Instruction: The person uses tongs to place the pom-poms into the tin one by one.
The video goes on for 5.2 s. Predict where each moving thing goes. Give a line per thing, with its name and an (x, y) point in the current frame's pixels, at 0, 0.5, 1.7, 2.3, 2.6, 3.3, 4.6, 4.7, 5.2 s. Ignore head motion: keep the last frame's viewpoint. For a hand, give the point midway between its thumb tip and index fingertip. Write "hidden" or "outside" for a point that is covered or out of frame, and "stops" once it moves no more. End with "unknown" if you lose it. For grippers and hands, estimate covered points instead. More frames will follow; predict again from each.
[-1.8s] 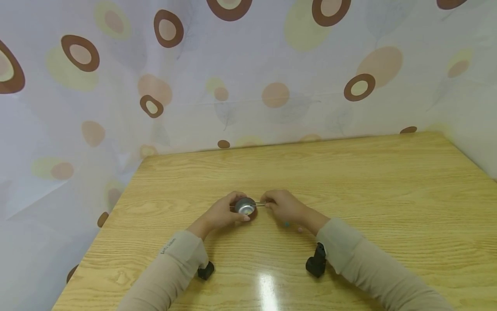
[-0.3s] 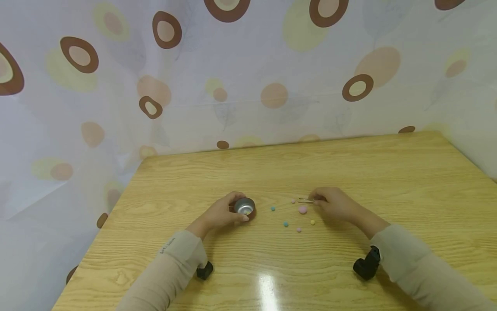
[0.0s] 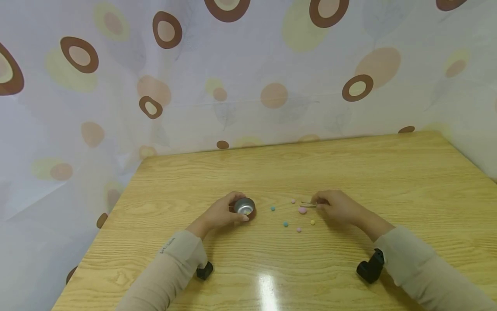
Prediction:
small metal tongs: (309, 205) (311, 210) (310, 208) (301, 204) (294, 203) (277, 202) (258, 204) stops
large pink pom-pom: (303, 210) (303, 210) (301, 210) (291, 204) (284, 202) (267, 202) (248, 204) stops
right hand: (318, 202) (319, 207) (318, 206) (308, 202) (302, 201) (287, 201) (266, 201) stops

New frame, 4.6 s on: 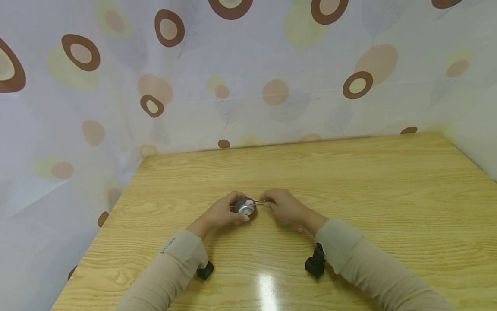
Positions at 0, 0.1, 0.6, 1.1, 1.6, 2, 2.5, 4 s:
small metal tongs: (259, 203) (259, 203) (259, 204) (259, 204) (262, 202) (270, 200) (284, 199) (322, 214)
right hand: (267, 201) (267, 201) (267, 201) (267, 202) (270, 200) (279, 198) (292, 199) (329, 212)

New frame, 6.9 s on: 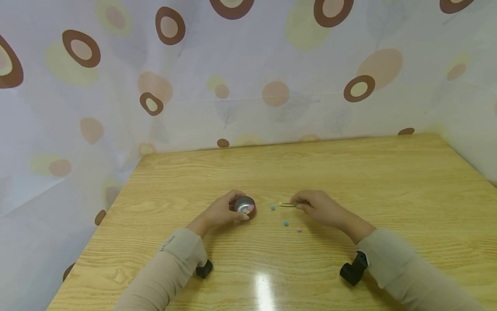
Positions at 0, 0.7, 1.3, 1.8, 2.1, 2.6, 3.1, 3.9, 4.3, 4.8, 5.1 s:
small metal tongs: (290, 205) (268, 201) (259, 201) (254, 204) (254, 206) (257, 204) (270, 199) (296, 199) (299, 200) stops
small yellow pom-pom: (280, 204) (259, 200) (249, 200) (244, 204) (248, 212) stops
right hand: (298, 204) (277, 200) (267, 200) (261, 203) (261, 203) (265, 202) (279, 198) (304, 198) (307, 199) stops

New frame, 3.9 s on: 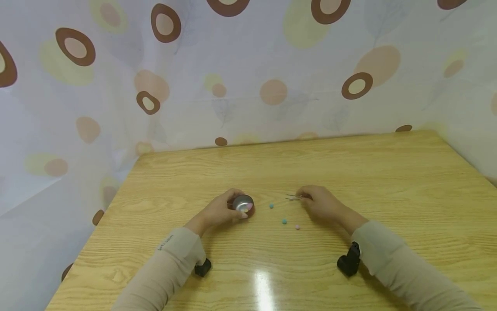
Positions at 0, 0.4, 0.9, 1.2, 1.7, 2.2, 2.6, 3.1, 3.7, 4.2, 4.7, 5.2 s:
small metal tongs: (294, 197) (297, 198) (299, 199) (299, 200) (294, 200) (281, 199) (272, 199) (260, 202) (254, 201) (254, 202) (258, 200) (270, 199)
small pink pom-pom: (291, 199) (291, 199) (291, 199) (292, 199) (285, 199) (273, 199) (264, 198) (252, 201) (246, 202) (244, 208) stops
right hand: (303, 196) (305, 197) (307, 198) (307, 199) (301, 199) (288, 199) (280, 198) (269, 201) (262, 200) (261, 200) (266, 199) (280, 198)

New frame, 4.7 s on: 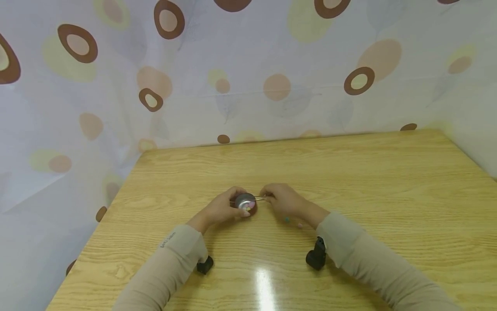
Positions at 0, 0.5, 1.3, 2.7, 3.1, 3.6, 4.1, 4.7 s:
small metal tongs: (260, 198) (272, 197) (293, 202) (309, 223) (309, 225) (307, 222) (298, 213) (282, 203)
small pink pom-pom: (300, 225) (300, 225) (300, 225) (300, 225) (300, 225) (298, 222) (289, 213) (274, 202)
right hand: (268, 196) (281, 196) (302, 201) (317, 220) (317, 222) (314, 219) (306, 211) (291, 202)

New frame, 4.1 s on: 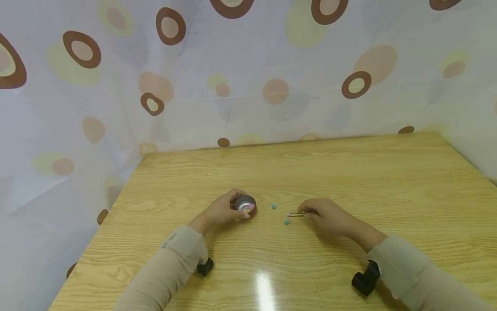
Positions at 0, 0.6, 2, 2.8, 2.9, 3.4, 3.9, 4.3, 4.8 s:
small metal tongs: (297, 214) (282, 205) (258, 200) (258, 201) (259, 201) (269, 199) (281, 204) (289, 210) (298, 215)
small pink pom-pom: (289, 214) (273, 204) (249, 199) (248, 204) stops
right hand: (305, 212) (290, 203) (266, 198) (267, 198) (268, 198) (278, 198) (290, 202) (298, 207) (305, 212)

